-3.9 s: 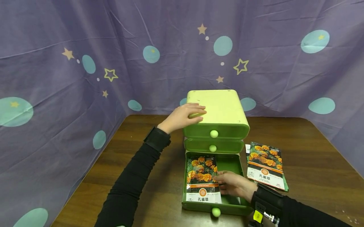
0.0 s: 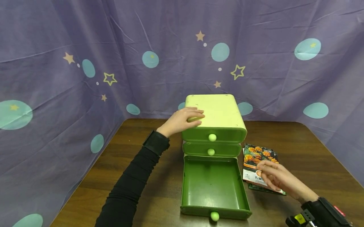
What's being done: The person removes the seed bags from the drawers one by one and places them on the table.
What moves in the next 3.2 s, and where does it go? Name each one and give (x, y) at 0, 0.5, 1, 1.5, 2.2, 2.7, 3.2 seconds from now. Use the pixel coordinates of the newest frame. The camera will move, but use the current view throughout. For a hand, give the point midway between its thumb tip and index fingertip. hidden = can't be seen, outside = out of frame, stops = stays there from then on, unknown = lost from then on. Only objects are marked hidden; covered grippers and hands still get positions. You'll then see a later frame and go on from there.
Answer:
green plastic drawer with round knob: (214, 188) (214, 188) (214, 188) (213, 185) (211, 171) (211, 164) (210, 162)
right hand: (262, 172) outside (225, 226) (220, 219) (212, 190) (212, 173) (211, 168)

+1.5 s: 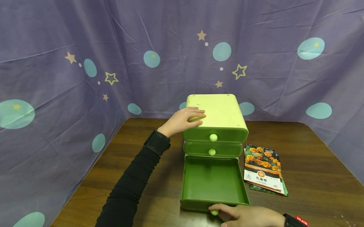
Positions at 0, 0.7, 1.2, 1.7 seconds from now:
green plastic drawer with round knob: (214, 185) (212, 172) (212, 164) (211, 162)
right hand: (221, 219) (213, 190) (213, 173) (212, 168)

